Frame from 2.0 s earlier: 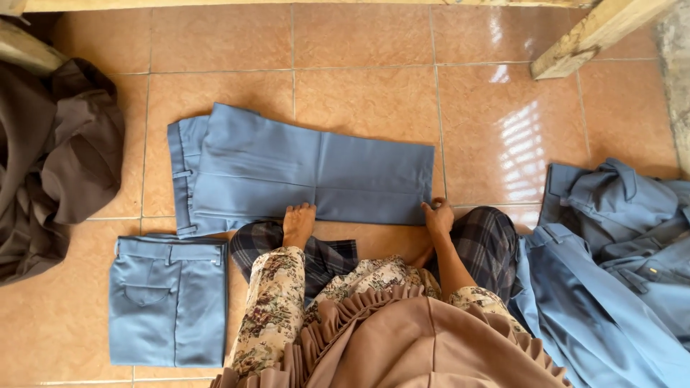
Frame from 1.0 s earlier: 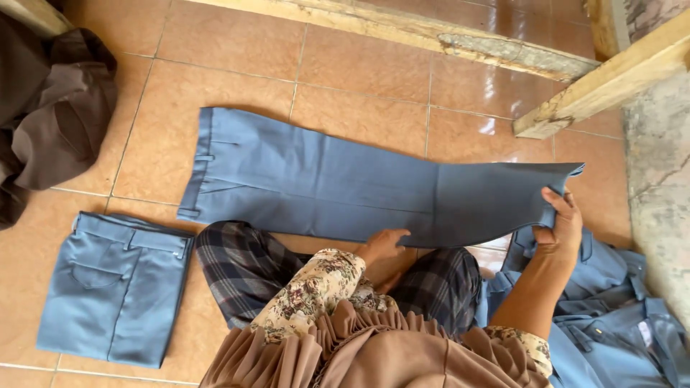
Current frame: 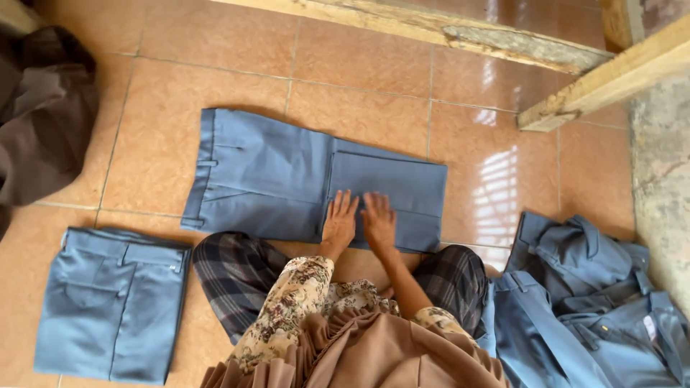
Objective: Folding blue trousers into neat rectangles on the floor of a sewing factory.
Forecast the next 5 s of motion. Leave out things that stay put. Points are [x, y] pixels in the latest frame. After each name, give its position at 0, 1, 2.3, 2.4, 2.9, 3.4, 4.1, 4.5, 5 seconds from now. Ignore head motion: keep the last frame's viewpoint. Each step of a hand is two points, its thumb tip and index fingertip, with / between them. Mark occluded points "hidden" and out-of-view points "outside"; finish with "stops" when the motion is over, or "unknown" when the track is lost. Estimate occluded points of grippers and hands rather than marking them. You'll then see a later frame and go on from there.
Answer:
blue trousers: [321, 181] [322, 182] [359, 182] [358, 180] [356, 180] [357, 179] [355, 176] [358, 180] [358, 194]
left hand: [350, 215]/[352, 196] [347, 222]/[351, 200] [316, 195]/[308, 202] [318, 204]/[307, 201] [340, 204]/[335, 183] [321, 200]/[315, 182] [319, 199]/[315, 180] [317, 200]/[313, 181] [319, 215]/[294, 208]
right hand: [365, 210]/[372, 193] [436, 198]/[453, 190] [357, 207]/[363, 191] [367, 212]/[374, 195] [352, 213]/[356, 192] [386, 197]/[399, 184] [399, 150]/[411, 135] [367, 237]/[377, 215] [364, 253]/[380, 220]

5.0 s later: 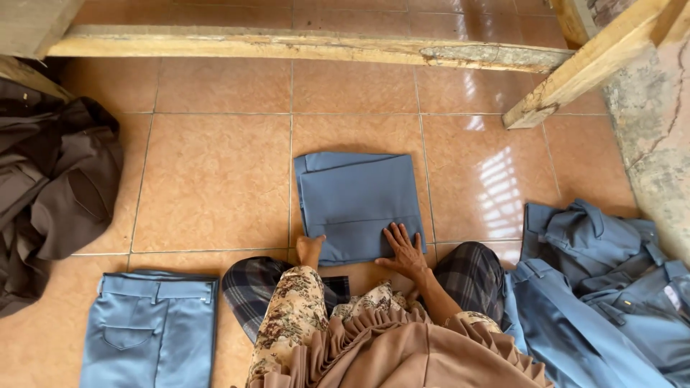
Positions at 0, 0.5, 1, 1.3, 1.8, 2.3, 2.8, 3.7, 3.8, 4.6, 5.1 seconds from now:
blue trousers: [359, 208] [351, 220] [363, 200] [375, 208] [357, 214] [305, 238] outside outside outside [163, 342] [163, 342]
left hand: [325, 234]/[299, 232] [325, 239]/[309, 242] [387, 206]/[376, 188] [345, 252]/[331, 259] [349, 252]/[331, 249] [263, 277]/[259, 257] outside outside outside [258, 247]/[236, 236] [385, 210]/[375, 191]
right hand: [374, 263]/[384, 229] [388, 265]/[379, 235] [374, 248]/[367, 245] [387, 248]/[381, 252] [411, 212]/[411, 219] [360, 177]/[357, 176] [165, 302]/[178, 287] [195, 327]/[185, 305] [186, 340]/[169, 320] [303, 236]/[303, 210] [427, 220]/[441, 202]

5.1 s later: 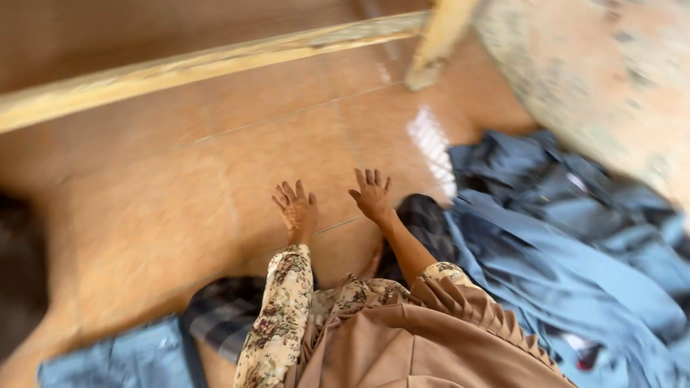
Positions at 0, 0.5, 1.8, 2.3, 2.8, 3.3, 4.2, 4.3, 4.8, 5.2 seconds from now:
blue trousers: [561, 275] [561, 275] [562, 263] [565, 243] [548, 246] [558, 233] [504, 248] [497, 246] [455, 232] [439, 227]
left hand: [313, 194]/[298, 180] [474, 203]/[480, 181] [508, 194]/[510, 182] [489, 144]/[483, 146] [466, 217]/[451, 203] [469, 156]/[465, 152] [406, 142]/[414, 131] [393, 136]/[401, 125] [313, 116]/[321, 104] [268, 129]/[274, 115]
right hand: [350, 190]/[358, 168] [518, 221]/[547, 205] [592, 234]/[593, 226] [540, 166]/[549, 165] [567, 158]/[575, 160] [513, 145]/[522, 144] [495, 188]/[480, 188] [501, 202]/[491, 205] [468, 226]/[452, 218] [412, 217]/[408, 216]

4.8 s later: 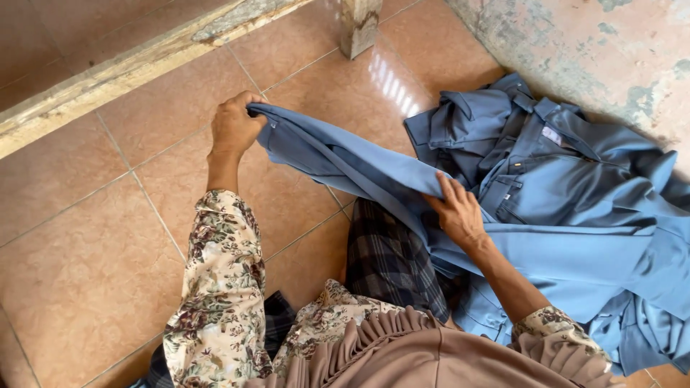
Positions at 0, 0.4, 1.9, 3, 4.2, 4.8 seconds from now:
blue trousers: [431, 205] [414, 204] [328, 149] [242, 232] [156, 292] [170, 281]
left hand: [260, 117]/[265, 102] [214, 142]/[217, 126] [147, 181]/[144, 167] [211, 278]/[247, 289] [141, 336]/[100, 370] [201, 293]/[203, 284]
right hand: [442, 197]/[425, 192] [387, 199]/[383, 198] [348, 117]/[349, 114] [243, 270]/[246, 266] [263, 249]/[256, 253] [296, 221]/[295, 220]

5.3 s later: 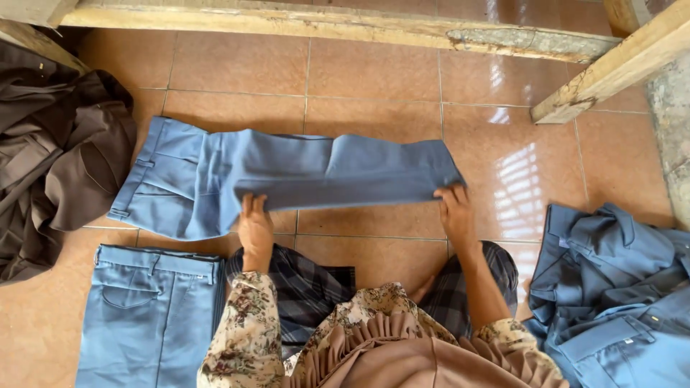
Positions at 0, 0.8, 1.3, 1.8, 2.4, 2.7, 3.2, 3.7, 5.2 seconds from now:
blue trousers: [286, 172] [287, 192] [293, 187] [304, 189] [297, 183] stops
left hand: [266, 213]/[265, 197] [321, 223]/[319, 206] [319, 173]/[319, 169] [318, 154]/[315, 153] [325, 155]/[323, 133] [392, 191]/[392, 170] [323, 196]/[306, 182] [355, 205]/[340, 189] [352, 206]/[349, 187]
right hand: [440, 194]/[435, 195] [433, 198]/[445, 201] [447, 196]/[453, 198] [451, 195]/[456, 198] [451, 189]/[464, 186] [407, 186]/[416, 169] [444, 200]/[469, 187] [443, 201]/[457, 200] [372, 192]/[376, 176]

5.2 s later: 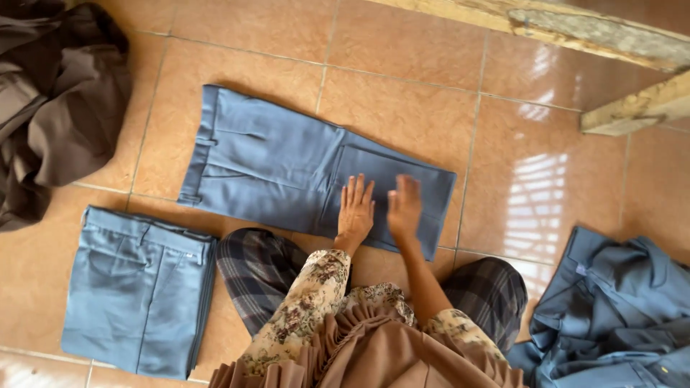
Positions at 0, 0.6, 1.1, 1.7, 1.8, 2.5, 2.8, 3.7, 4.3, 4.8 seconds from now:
blue trousers: [315, 172] [319, 174] [318, 174] [392, 189] [406, 195] [377, 189] [379, 193] [390, 189] [389, 184] [384, 189]
left hand: [367, 203]/[367, 182] [381, 188]/[376, 167] [361, 203]/[349, 184] [425, 222]/[414, 209] [436, 220]/[436, 220] [335, 203]/[330, 195] [325, 221]/[309, 203] [353, 207]/[355, 189] [351, 201]/[354, 182] [347, 206]/[350, 188]
right hand: [393, 193]/[401, 177] [405, 188]/[416, 171] [447, 207]/[453, 205] [502, 217]/[512, 206] [482, 208]/[494, 193] [412, 223]/[418, 210] [411, 234]/[415, 215] [436, 207]/[451, 194] [439, 158]/[451, 142] [405, 227]/[418, 209]

